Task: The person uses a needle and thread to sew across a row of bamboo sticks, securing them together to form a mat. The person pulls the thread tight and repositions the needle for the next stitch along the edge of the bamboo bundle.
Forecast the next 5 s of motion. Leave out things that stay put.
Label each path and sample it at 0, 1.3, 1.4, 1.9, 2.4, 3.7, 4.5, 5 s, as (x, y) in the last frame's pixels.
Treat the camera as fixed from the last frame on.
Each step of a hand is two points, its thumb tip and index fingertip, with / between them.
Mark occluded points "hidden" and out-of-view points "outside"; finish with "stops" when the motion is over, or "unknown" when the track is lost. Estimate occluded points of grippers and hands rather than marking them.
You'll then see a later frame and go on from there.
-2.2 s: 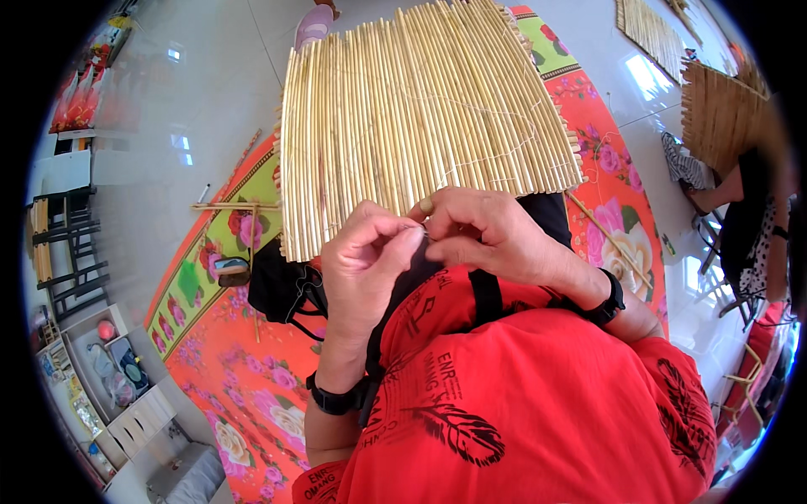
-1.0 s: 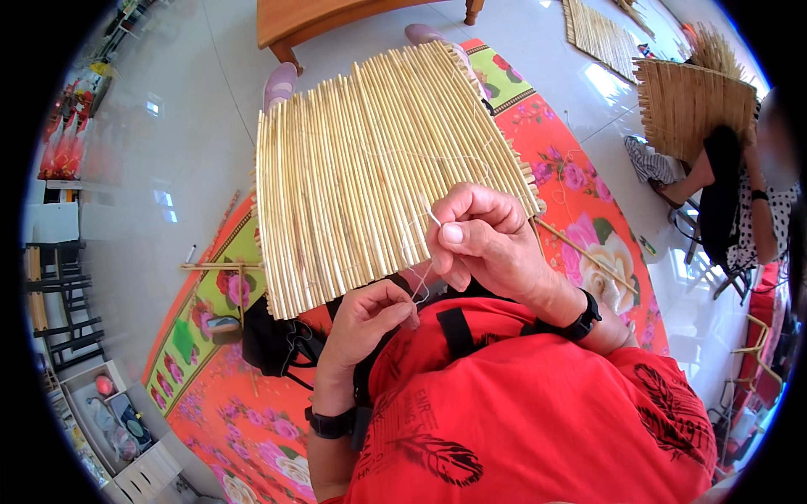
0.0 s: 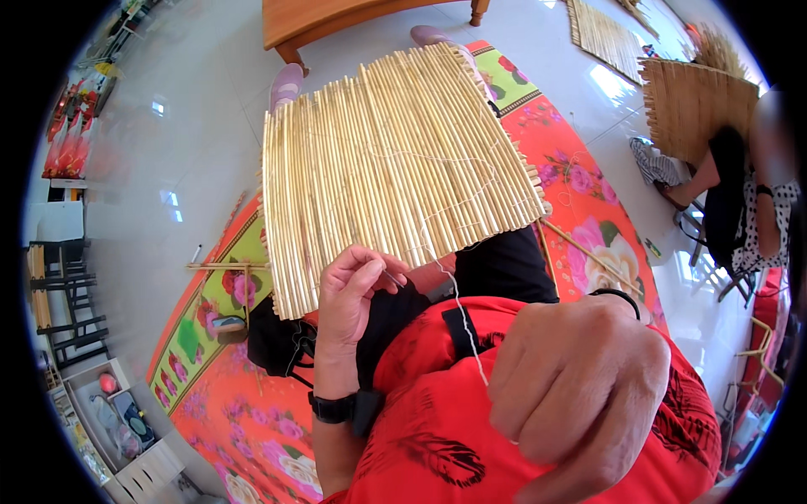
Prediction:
white thread: (468, 330) (395, 256) (392, 257) (388, 267) (386, 265) (394, 265) stops
left hand: (378, 263)/(383, 265) (358, 281)/(361, 265) (370, 284)/(365, 260) (381, 277)/(368, 253) (379, 270)/(369, 257) (393, 274)/(395, 264) stops
right hand: outside/(545, 490) (411, 253)/(413, 254) (406, 253)/(409, 254) (402, 266)/(405, 266) (401, 255)/(400, 257) (410, 270)/(412, 262) (404, 268)/(410, 267) (401, 266)/(409, 268)

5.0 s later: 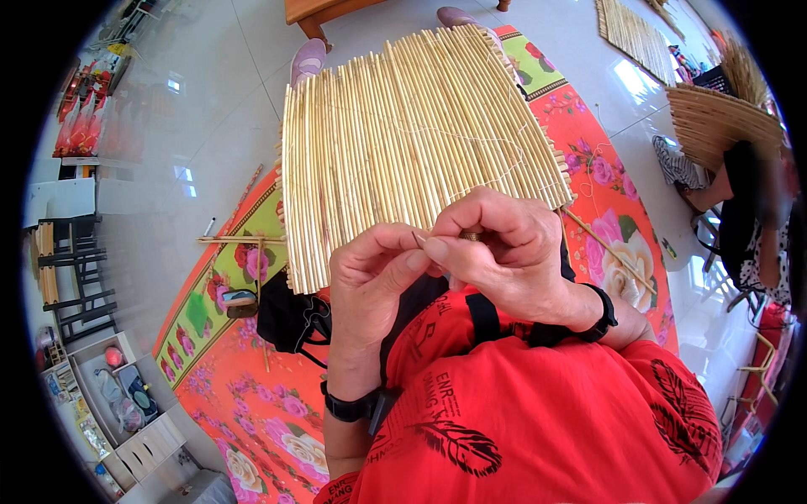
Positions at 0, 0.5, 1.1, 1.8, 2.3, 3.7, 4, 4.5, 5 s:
white thread: (422, 241) (523, 160) (507, 158) (477, 141) (487, 141) (489, 140) (492, 142) (440, 207) (503, 142)
metal sewing needle: (417, 239) (408, 221) (496, 297) (522, 267) hidden hidden hidden hidden hidden
left hand: (419, 254)/(423, 242) (413, 233)/(418, 229) (492, 306)/(490, 302) (524, 284)/(521, 277) (429, 269)/(431, 265) (540, 249)/(538, 236) (535, 214)/(528, 214) (483, 107)/(478, 119) (558, 233)/(558, 225)
right hand: (431, 239)/(440, 242) (424, 131)/(431, 140) (421, 94)/(418, 97) (378, 169)/(386, 167) (404, 153)/(408, 158) (369, 280)/(360, 268) (355, 288)/(341, 276) (354, 344)/(356, 340) (379, 277)/(395, 270)

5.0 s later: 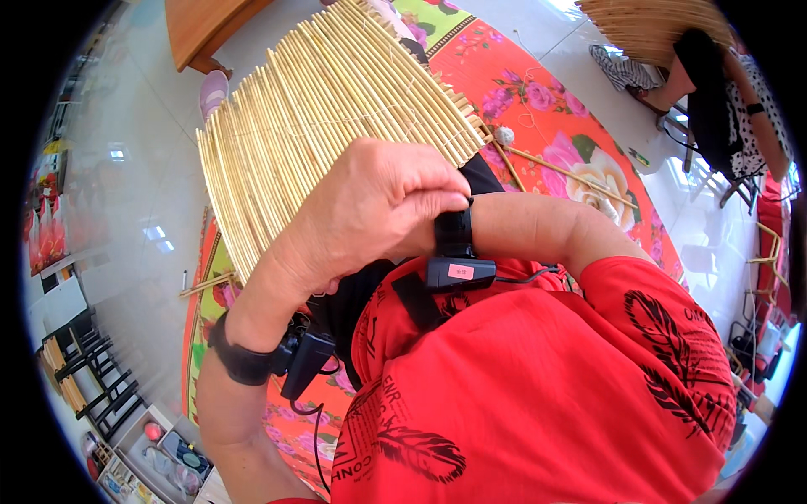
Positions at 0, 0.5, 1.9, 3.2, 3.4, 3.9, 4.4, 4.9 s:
white thread: (385, 111) (387, 113) (357, 215) (345, 199) (299, 201) (296, 258) (289, 259) (312, 317)
left hand: (455, 198)/(454, 187) (453, 233)/(462, 216) (341, 253)/(351, 246) (437, 232)/(449, 219) (361, 239)/(371, 229) (303, 273)/(309, 250) (307, 275)/(306, 256) (266, 284)/(272, 275)
right hand: (304, 293)/(316, 283) (310, 276)/(325, 265) (280, 145)/(286, 149) (289, 113)/(299, 115) (284, 163)/(289, 169) (302, 251)/(307, 254) (292, 248)/(301, 253) outside

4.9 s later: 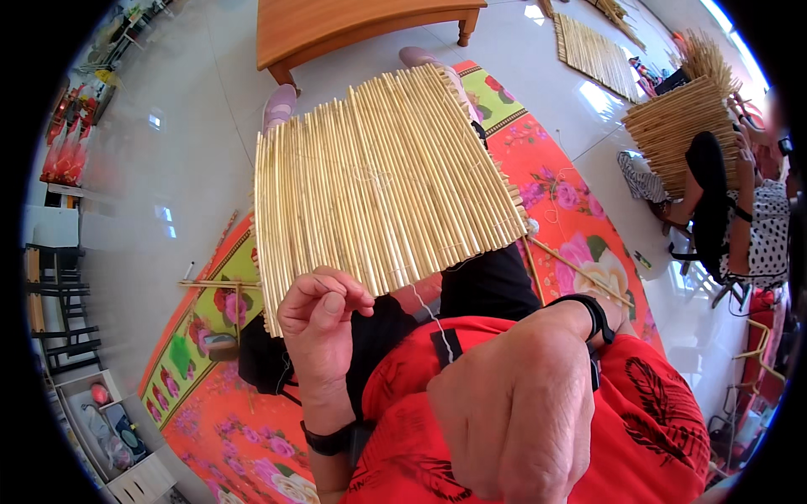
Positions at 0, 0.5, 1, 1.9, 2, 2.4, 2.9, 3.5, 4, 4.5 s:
white thread: (435, 321) (403, 337) (400, 340) (420, 333) (420, 334) (347, 279) (345, 293) (349, 292) (367, 302) (359, 276)
left hand: (332, 298)/(335, 293) (327, 290)/(332, 289) (328, 288)/(332, 287) (318, 288)/(323, 288) (315, 290)/(319, 288) (335, 296)/(332, 285) (332, 304)/(322, 270) (340, 294)/(332, 283) (345, 294)/(348, 285) (366, 290)/(367, 281)
right hand: outside outside outside outside (544, 500)/(517, 501) (364, 277)/(369, 285) (361, 287)/(367, 294) (358, 291)/(363, 296) (366, 267)/(366, 275) (370, 269)/(373, 273)

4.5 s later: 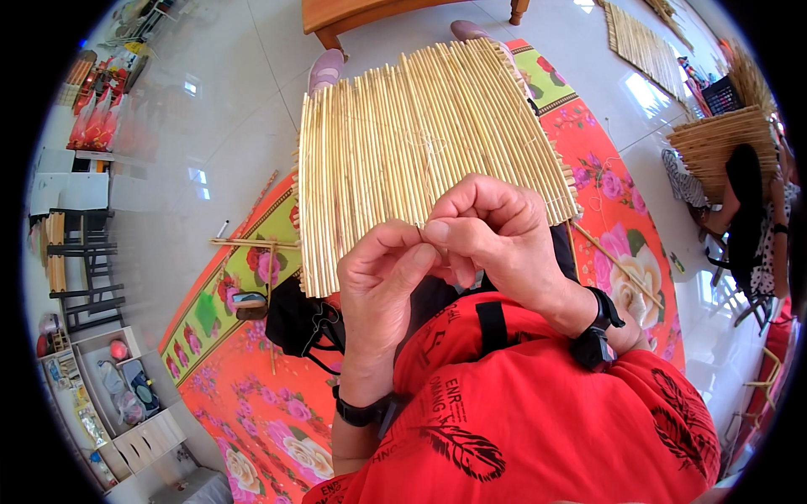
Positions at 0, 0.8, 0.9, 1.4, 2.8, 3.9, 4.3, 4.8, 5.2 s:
white thread: (422, 232) (419, 238) (419, 238) (419, 240) (423, 245) (458, 331) (456, 302) (413, 242) (413, 245)
left hand: (424, 248)/(426, 239) (422, 251)/(418, 245) (422, 252)/(419, 246) (424, 254)/(422, 248) (407, 252)/(404, 243) (376, 269)/(378, 255) (345, 255)/(347, 245) (394, 258)/(379, 222) (406, 245)/(394, 238)
right hand: (434, 225)/(436, 230) (430, 241)/(438, 244) (430, 241)/(437, 245) (431, 243)/(438, 248) (439, 249)/(434, 249) (578, 496)/(557, 481) (517, 364)/(498, 373) (431, 239)/(431, 246) (424, 248)/(424, 248)

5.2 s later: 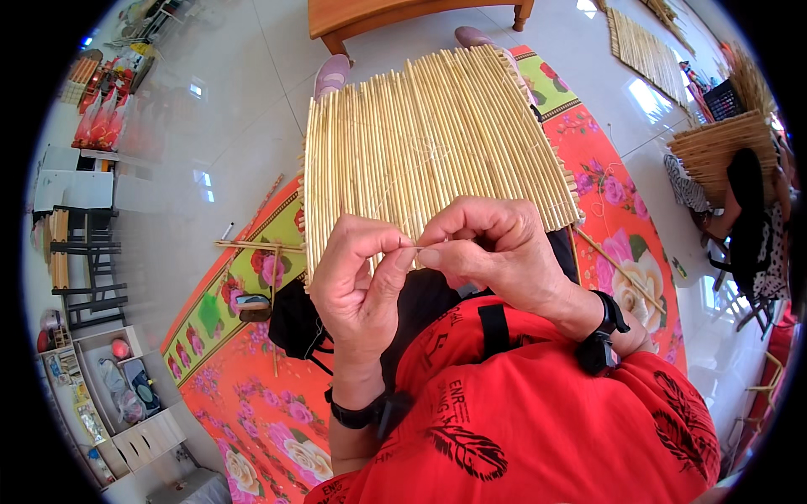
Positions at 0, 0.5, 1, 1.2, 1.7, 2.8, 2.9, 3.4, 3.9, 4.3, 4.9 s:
white thread: (419, 247) (419, 229) (430, 230) (426, 234) (425, 237) (426, 239) (426, 239) (425, 240) (421, 238) (476, 311) (466, 337)
metal sewing needle: (396, 243) (409, 239) (421, 235) (422, 236) (420, 237) (423, 243) (423, 243) (422, 243) (420, 243) hidden hidden
left hand: (411, 247)/(400, 239) (438, 258)/(436, 241) (425, 247)/(430, 233) (424, 248)/(428, 233) (424, 252)/(425, 236) (429, 257)/(429, 240) (430, 257)/(428, 240) (429, 256)/(426, 239) (427, 255)/(427, 239) (455, 318)/(455, 312) (410, 300)/(414, 293)
right hand: (429, 250)/(429, 250) (434, 229)/(435, 236) (441, 235)/(447, 238) (438, 240)/(444, 240) (436, 242)/(446, 241) (434, 242)/(443, 242) (434, 242)/(442, 244) (434, 243)/(442, 243) (431, 246)/(435, 244) (556, 416)/(522, 427) (617, 461)/(578, 473)

